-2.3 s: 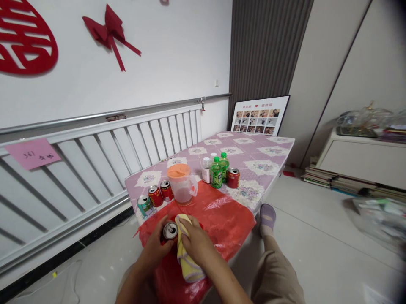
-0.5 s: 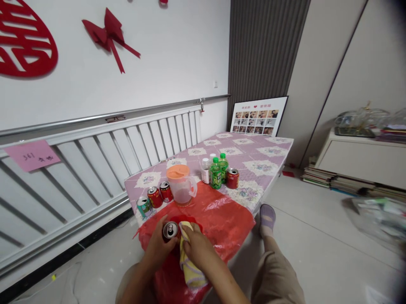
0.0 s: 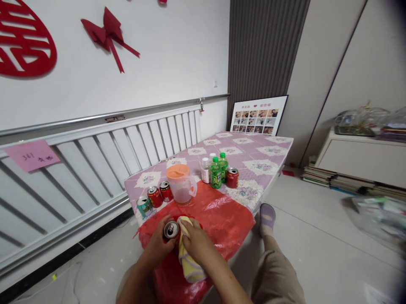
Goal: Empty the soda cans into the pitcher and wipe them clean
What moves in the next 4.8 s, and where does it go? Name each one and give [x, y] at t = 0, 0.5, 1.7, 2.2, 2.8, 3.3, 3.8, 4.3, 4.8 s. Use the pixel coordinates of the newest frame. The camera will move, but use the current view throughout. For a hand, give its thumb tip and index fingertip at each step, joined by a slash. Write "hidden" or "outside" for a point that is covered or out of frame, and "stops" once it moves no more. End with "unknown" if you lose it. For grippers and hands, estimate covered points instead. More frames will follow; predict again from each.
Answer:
yellow striped cloth: [190, 260] [191, 265] [191, 266] [185, 274] [192, 258] [192, 263] [189, 255] [191, 261] [188, 257]
left hand: [173, 238]/[172, 217] [176, 235]/[171, 218] [172, 238]/[174, 220] [175, 226]/[173, 217] [171, 237]/[177, 217] [176, 230]/[170, 219] [172, 234]/[176, 216] [175, 231]/[170, 213] [171, 234]/[171, 213]
right hand: [187, 239]/[181, 220] [189, 243]/[183, 224] [188, 241]/[183, 223] [185, 252]/[181, 229] [187, 234]/[183, 219] [188, 239]/[184, 221] [186, 231]/[181, 215] [188, 238]/[182, 222] [185, 236]/[180, 219]

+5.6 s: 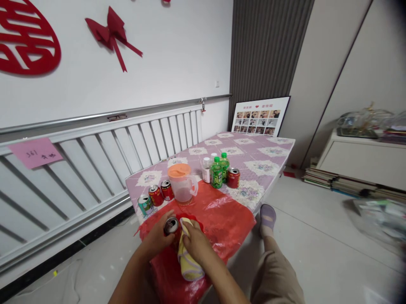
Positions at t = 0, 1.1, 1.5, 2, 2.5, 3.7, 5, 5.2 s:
yellow striped cloth: [188, 259] [191, 259] [190, 274] [189, 256] [189, 259] [189, 258] [189, 262] [190, 267]
left hand: [170, 236]/[175, 212] [171, 240]/[177, 219] [175, 235]/[175, 217] [176, 235]/[176, 217] [176, 235]/[175, 217] [177, 231]/[171, 214] [173, 236]/[176, 219] [173, 236]/[176, 218]
right hand: [186, 237]/[182, 221] [187, 234]/[180, 221] [188, 246]/[184, 227] [187, 232]/[180, 216] [187, 234]/[183, 218] [188, 237]/[184, 220] [188, 240]/[184, 221] [189, 241]/[183, 221]

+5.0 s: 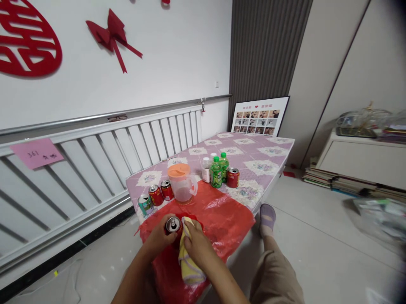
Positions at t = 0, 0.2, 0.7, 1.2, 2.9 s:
red soda can: [174, 227] [173, 228] [174, 233] [175, 237] hidden
yellow striped cloth: [189, 260] [189, 264] [195, 261] [198, 260] [214, 220]
right hand: [188, 238]/[184, 219] [188, 240]/[183, 220] [193, 237]/[184, 220] [191, 238]/[186, 223] [214, 223]/[208, 211]

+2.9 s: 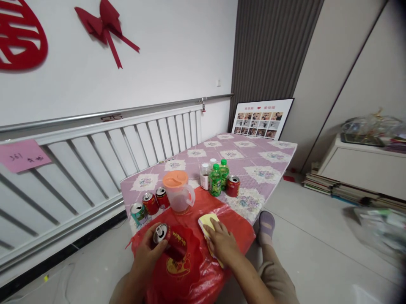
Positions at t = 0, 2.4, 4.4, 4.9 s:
right hand: [211, 239]/[204, 224] [225, 203]/[231, 194] [226, 209]/[223, 212] [222, 211]/[220, 205]

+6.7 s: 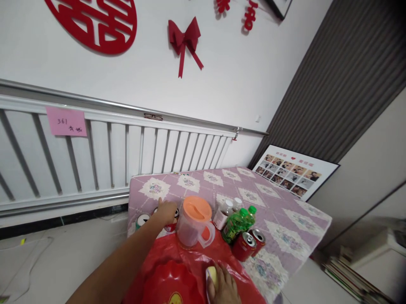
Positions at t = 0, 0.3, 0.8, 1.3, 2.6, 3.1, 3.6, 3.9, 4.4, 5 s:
dark red soda can: [173, 220] [173, 218] [172, 194] [161, 258] [171, 295] [173, 293] [175, 292] [176, 291] [173, 292] [172, 291]
clear pitcher with orange lid: [193, 222] [193, 222] [193, 222] [193, 222] [193, 222] [192, 221] [198, 226] [202, 231] [223, 272] [216, 297]
left hand: [177, 217]/[175, 210] [176, 217]/[174, 210] [173, 197]/[173, 181] [158, 264]/[167, 238] outside/[176, 274] outside/[178, 274] outside/[179, 271] outside/[179, 271] outside/[177, 271] outside/[175, 273]
right hand: [212, 277]/[215, 264] [212, 277]/[215, 264] [212, 277]/[215, 264] [210, 277]/[214, 263] [212, 274]/[215, 263] [214, 231]/[207, 231] unknown

